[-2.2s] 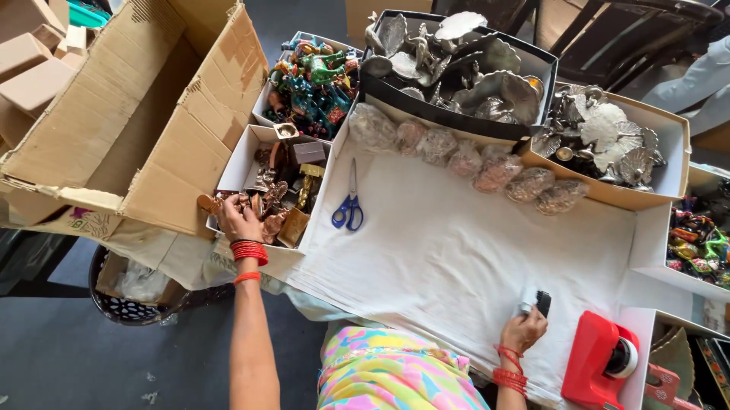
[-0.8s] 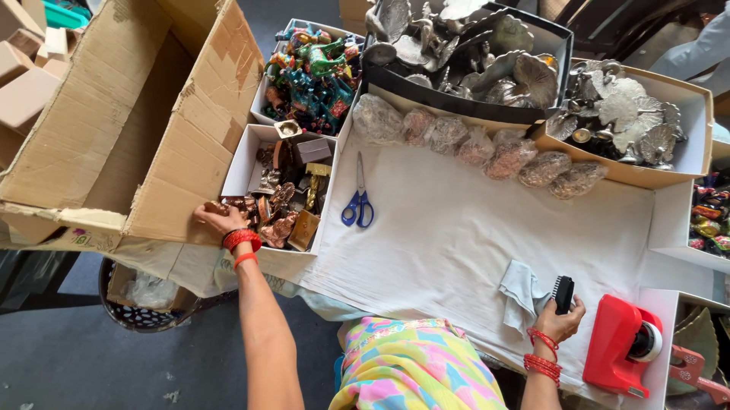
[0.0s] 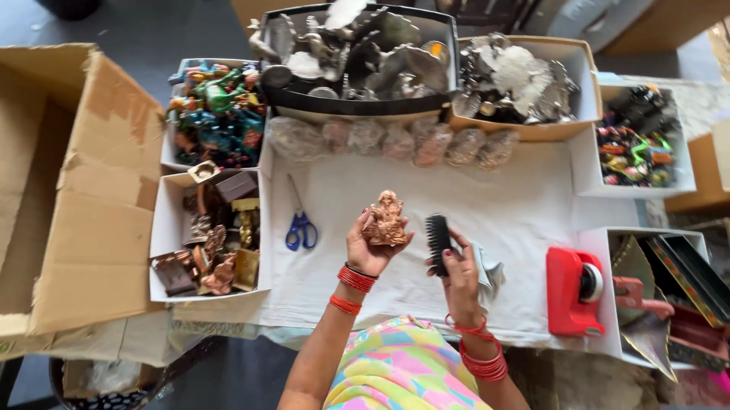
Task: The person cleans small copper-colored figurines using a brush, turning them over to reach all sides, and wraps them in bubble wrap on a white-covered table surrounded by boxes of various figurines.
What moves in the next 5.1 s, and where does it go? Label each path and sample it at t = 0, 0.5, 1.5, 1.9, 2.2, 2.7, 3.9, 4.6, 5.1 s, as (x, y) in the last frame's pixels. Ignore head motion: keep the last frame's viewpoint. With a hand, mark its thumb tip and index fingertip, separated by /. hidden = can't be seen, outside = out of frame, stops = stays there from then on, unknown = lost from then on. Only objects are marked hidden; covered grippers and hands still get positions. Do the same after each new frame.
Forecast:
small copper figurine: (386, 221) (417, 234) (404, 239) (407, 242) (399, 240) (412, 242) (396, 220) (393, 225) (403, 224)
black cleaning brush: (438, 244) (436, 256) (415, 254) (413, 248) (409, 253) (406, 237) (396, 240) (398, 257) (399, 247)
left hand: (364, 210)/(385, 203) (401, 235)/(413, 216) (371, 233)/(403, 238) (367, 232)/(403, 244) (359, 230)/(398, 241) (370, 231)/(408, 243) (373, 231)/(398, 221) (371, 230)/(394, 218) (379, 232)/(404, 224)
right hand: (449, 252)/(453, 230) (441, 275)/(451, 247) (420, 271)/(418, 245) (418, 267)/(416, 242) (420, 272)/(419, 245) (418, 259)/(418, 230) (403, 266)/(408, 236) (408, 277)/(411, 248) (408, 270)/(408, 242)

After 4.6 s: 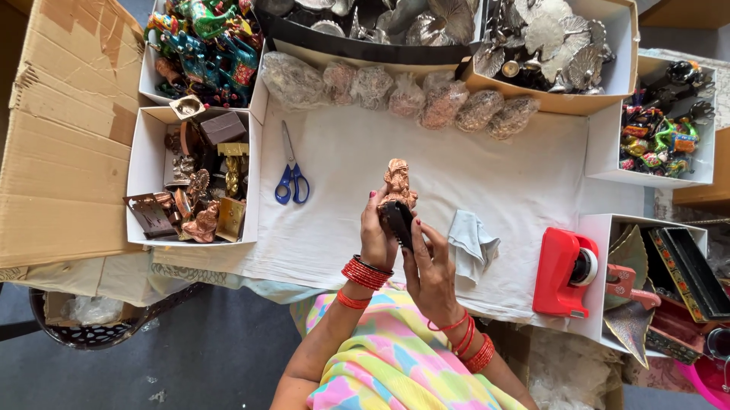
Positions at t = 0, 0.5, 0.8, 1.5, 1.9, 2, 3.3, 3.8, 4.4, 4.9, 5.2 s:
small copper figurine: (397, 189) (408, 189) (406, 190) (427, 192) (423, 193) (420, 194) (424, 196) (421, 194) (423, 190) (426, 187) (418, 184)
black cleaning brush: (399, 225) (402, 216) (408, 223) (447, 186) (442, 195) (444, 190) (453, 203) (448, 212) (452, 204) (455, 198) (439, 218)
left hand: (372, 192)/(399, 181) (381, 195)/(409, 189) (378, 185)/(409, 180) (408, 169)/(440, 178) (402, 173)/(435, 179) (398, 176)/(429, 179) (409, 190)/(422, 182) (416, 196)/(421, 175) (424, 205)/(417, 174) (425, 205)/(422, 177) (419, 201)/(414, 170)
right hand: (408, 248)/(415, 218) (409, 240)/(413, 212) (415, 244)/(418, 218) (445, 212)/(460, 187) (442, 219)/(458, 194) (443, 216)/(459, 190) (445, 223)/(467, 197) (441, 230)/(462, 203) (443, 218)/(468, 193) (446, 215)/(471, 189) (435, 231)/(457, 205)

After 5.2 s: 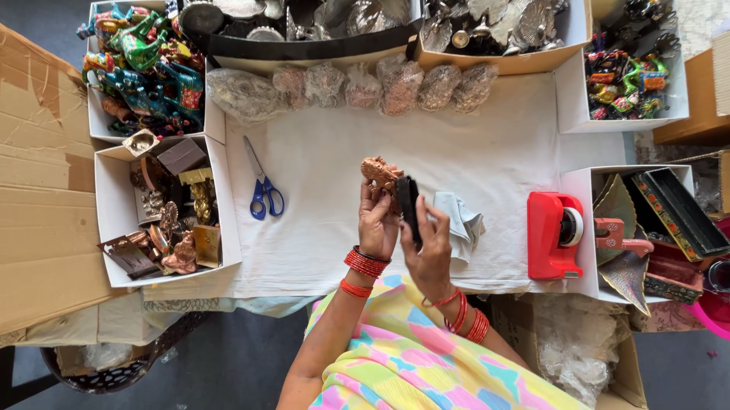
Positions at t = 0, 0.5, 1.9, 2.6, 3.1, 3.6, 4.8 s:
black cleaning brush: (408, 208) (417, 200) (426, 186) (413, 208) stops
right hand: (406, 222)/(423, 193) (413, 214)/(431, 186) (420, 203)/(438, 175) (413, 222)/(427, 193) (411, 222)/(426, 193) (412, 218)/(428, 189) (417, 219)/(425, 192)

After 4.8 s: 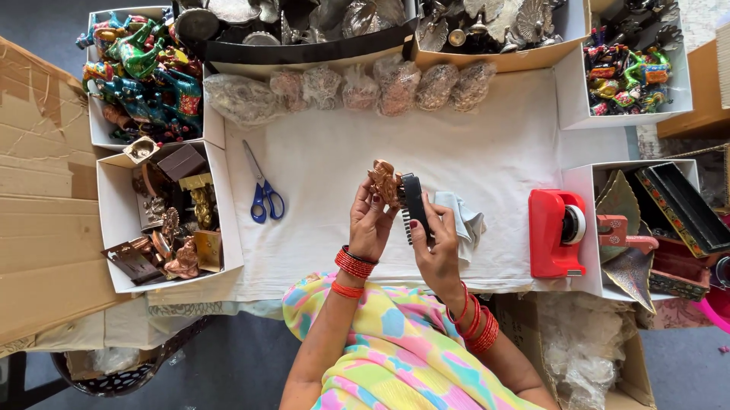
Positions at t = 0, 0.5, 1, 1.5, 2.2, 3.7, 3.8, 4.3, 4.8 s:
small copper figurine: (386, 183) (379, 191) (373, 192) (381, 198) (401, 202) (383, 217) (393, 227) (392, 235) (385, 232)
black cleaning brush: (413, 207) (404, 211) (396, 207) (399, 200) (387, 208) (394, 213) (391, 201) (393, 201) (392, 208)
left hand: (381, 196)/(379, 172) (378, 194)/(383, 171) (376, 193)/(375, 172) (360, 189)/(395, 181) (363, 184)/(411, 193) (370, 192)/(399, 206) (380, 199)/(405, 216) (380, 204)/(406, 221) (375, 207)/(400, 220)
right hand: (417, 220)/(425, 192) (409, 224)/(416, 195) (400, 226)/(410, 194) (400, 217)/(411, 186) (396, 230)/(400, 203) (410, 228)/(405, 206) (408, 220)/(403, 197) (413, 221)/(401, 200) (412, 224)/(397, 203)

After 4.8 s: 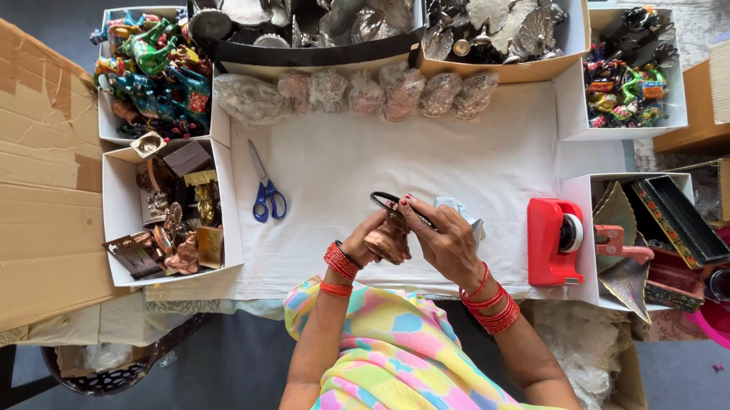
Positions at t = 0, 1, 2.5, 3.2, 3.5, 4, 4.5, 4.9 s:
small copper figurine: (389, 235) (385, 225) (371, 214) (382, 223) (377, 216) (378, 218) (383, 224) (368, 219)
black cleaning brush: (398, 208) (399, 208) (391, 215) (396, 196) (390, 229) (392, 226) (382, 223) (388, 228)
left hand: (380, 209)/(403, 223) (376, 198)/(400, 207) (352, 191)/(387, 196) (360, 198)/(402, 196) (355, 194)/(390, 208) (361, 189)/(385, 201) (370, 196)/(391, 202) (354, 193)/(373, 197)
right hand: (416, 225)/(403, 204) (412, 226)/(404, 204) (405, 232)/(401, 208) (410, 214)/(408, 190) (408, 246)/(399, 224) (407, 244)/(400, 221) (400, 240)/(391, 218) (403, 244)/(396, 222)

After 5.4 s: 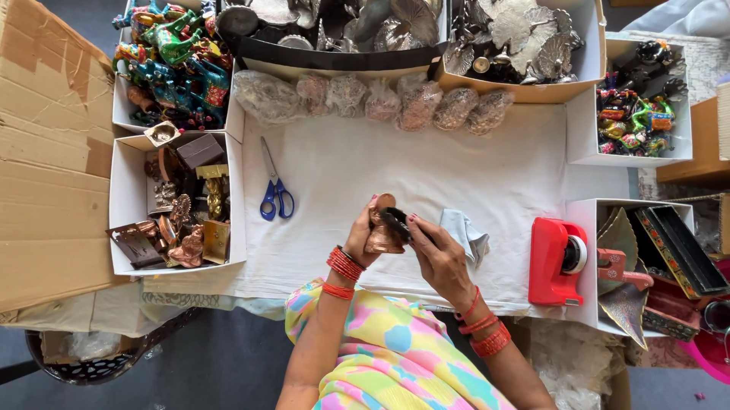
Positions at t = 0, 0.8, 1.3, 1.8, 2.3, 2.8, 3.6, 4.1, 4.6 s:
small copper figurine: (384, 225) (382, 218) (383, 212) (390, 214) (385, 214) (391, 220) (384, 216) (379, 212) (372, 213)
black cleaning brush: (398, 224) (403, 234) (399, 236) (402, 238) (397, 240) (402, 230) (407, 228) stops
left hand: (375, 196)/(399, 208) (375, 198)/(396, 205) (377, 195)/(393, 188) (384, 198)/(399, 190) (367, 190)/(390, 191) (377, 193)/(407, 205) (366, 188)/(397, 196) (357, 185)/(394, 194) (354, 188)/(385, 194)
right hand: (413, 241)/(408, 219) (418, 253)/(410, 231) (414, 254)/(406, 233) (418, 253)/(406, 235) (409, 253)/(402, 236) (417, 244)/(408, 226) (419, 245)/(414, 223) stops

